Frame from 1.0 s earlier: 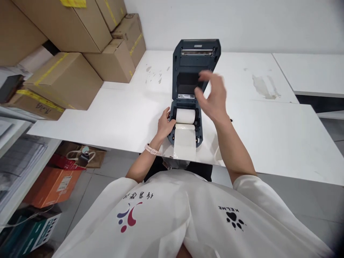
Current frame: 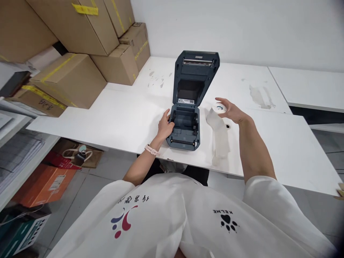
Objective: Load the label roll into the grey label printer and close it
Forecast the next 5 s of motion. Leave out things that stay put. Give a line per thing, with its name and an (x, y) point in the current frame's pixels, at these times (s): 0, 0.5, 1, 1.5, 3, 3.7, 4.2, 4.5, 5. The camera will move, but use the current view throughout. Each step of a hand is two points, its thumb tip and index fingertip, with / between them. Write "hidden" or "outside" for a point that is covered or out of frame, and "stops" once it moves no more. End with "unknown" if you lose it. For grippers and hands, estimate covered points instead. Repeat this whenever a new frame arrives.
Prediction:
grey label printer with hinged lid: (186, 106) (186, 106) (187, 106) (186, 106) (186, 124) (186, 125) (186, 125) (186, 124) (187, 112)
small white label roll: (226, 128) (224, 130) (183, 120) (182, 123) hidden hidden hidden hidden (184, 124)
left hand: (174, 124)/(170, 108) (173, 125)/(170, 108) (174, 124)/(168, 109) (176, 124)/(170, 111) (168, 124)/(163, 116) (173, 141)/(167, 137) (182, 153)/(179, 161) (161, 135)/(165, 136) (170, 110)/(170, 99)
right hand: (215, 117)/(215, 98) (223, 134)/(220, 130) (183, 122)/(179, 118) (181, 140)/(173, 136) (195, 126)/(196, 118) (193, 134)/(197, 123) (190, 131)/(205, 117) (187, 129)/(203, 114) (218, 105)/(210, 91)

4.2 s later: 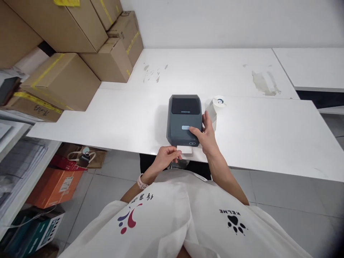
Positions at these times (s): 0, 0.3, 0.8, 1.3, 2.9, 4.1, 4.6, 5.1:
grey label printer with hinged lid: (185, 120) (185, 120) (185, 107) (184, 99) (185, 95) (184, 100) stops
large white label roll: (218, 105) (218, 105) (218, 105) (218, 105) (187, 108) (183, 115) stops
small white label roll: hidden hidden (182, 120) (182, 118) (223, 122) stops
left hand: (183, 150)/(180, 159) (160, 133)/(163, 134) (166, 106)/(166, 95) (177, 121)/(170, 101) (173, 121)/(166, 101) (177, 122)/(168, 108) (178, 127)/(167, 115) (177, 139)/(165, 125)
right hand: (189, 127)/(204, 111) (186, 126)/(202, 107) (217, 97)/(208, 83) (185, 117)/(181, 117) (191, 118)/(187, 104) (178, 144)/(174, 130) (179, 145)/(176, 134) (227, 32)/(202, 43)

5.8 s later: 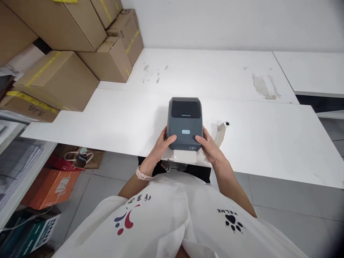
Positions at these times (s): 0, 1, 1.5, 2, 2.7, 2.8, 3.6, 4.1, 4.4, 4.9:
grey label printer with hinged lid: (185, 124) (185, 125) (185, 125) (186, 125) (184, 102) (184, 102) (184, 100) (184, 104) stops
large white label roll: (183, 119) (183, 119) (183, 119) (183, 119) (183, 119) (183, 119) (191, 116) (218, 103) (216, 106) (216, 106)
small white label roll: (225, 126) (225, 126) (225, 126) (225, 126) (225, 126) (225, 126) (225, 126) (225, 126) (225, 126) (198, 117)
left hand: (176, 134)/(171, 124) (182, 157)/(177, 170) (166, 134)/(166, 126) (167, 137)/(166, 124) (174, 122)/(168, 108) (174, 124)/(170, 110) stops
right hand: (194, 134)/(197, 120) (191, 133)/(201, 115) (191, 131)/(203, 114) unknown

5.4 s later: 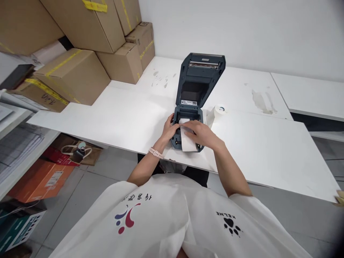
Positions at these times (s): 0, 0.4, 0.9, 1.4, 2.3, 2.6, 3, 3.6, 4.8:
grey label printer with hinged lid: (189, 108) (190, 108) (189, 108) (190, 108) (191, 125) (190, 125) (189, 125) (190, 126) (191, 108)
left hand: (179, 125)/(176, 112) (181, 124)/(176, 112) (181, 124)/(176, 112) (185, 137)/(172, 122) (181, 128)/(173, 118) (184, 132)/(179, 123) (177, 146)/(176, 156) (183, 157)/(180, 162) (183, 125)/(176, 111)
right hand: (186, 131)/(180, 126) (184, 143)/(177, 136) (187, 143)/(179, 140) (195, 140)/(191, 134) (200, 132)/(208, 116) (198, 133)/(203, 122) (198, 133)/(203, 122) (193, 132)/(207, 118) (241, 56)/(237, 43)

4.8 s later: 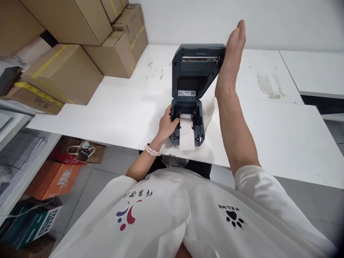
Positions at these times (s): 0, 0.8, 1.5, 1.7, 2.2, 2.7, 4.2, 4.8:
grey label printer with hinged lid: (188, 100) (186, 100) (187, 100) (187, 100) (187, 95) (187, 97) (187, 98) (187, 118)
large white label roll: (220, 100) (220, 100) (220, 100) (221, 100) (193, 108) (183, 113) stops
small white label roll: (185, 118) (199, 118) (222, 122) stops
left hand: (180, 119)/(173, 104) (176, 118)/(173, 102) (176, 118)/(174, 103) (176, 118)/(172, 101) (174, 119)/(169, 101) (173, 119)/(169, 101) (179, 132)/(171, 118) (153, 122)/(155, 114)
right hand: (241, 32)/(237, 16) (195, 127)/(187, 121) (228, 121)/(228, 113) (218, 113)/(222, 98) (196, 118)/(191, 104) (184, 120)/(180, 109) (195, 120)/(191, 111) (200, 117)/(199, 100)

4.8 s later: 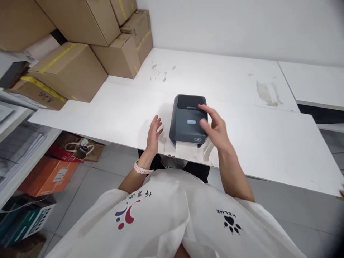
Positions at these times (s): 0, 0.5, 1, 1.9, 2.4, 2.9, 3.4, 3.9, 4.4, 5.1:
grey label printer with hinged lid: (189, 119) (189, 121) (188, 121) (189, 121) (189, 121) (190, 121) (190, 102) (190, 98) (189, 101) (189, 102)
large white label roll: (188, 115) (188, 115) (188, 115) (188, 115) (188, 115) (188, 115) (188, 115) (185, 114) (213, 105) (219, 104)
left hand: (156, 122)/(158, 114) (179, 130)/(175, 121) (174, 142)/(173, 149) (172, 134)/(170, 123) (173, 129)/(170, 116) (164, 129)/(171, 119) (179, 108)/(173, 93) (177, 121)/(176, 106) stops
right hand: (202, 118)/(201, 102) (197, 132)/(200, 121) (198, 132)/(201, 121) (194, 128)/(207, 114) (207, 128)/(206, 119) (208, 130)/(208, 118) (217, 80)/(225, 63) (183, 117)/(181, 101) (209, 121)/(200, 97) (225, 118)/(226, 107)

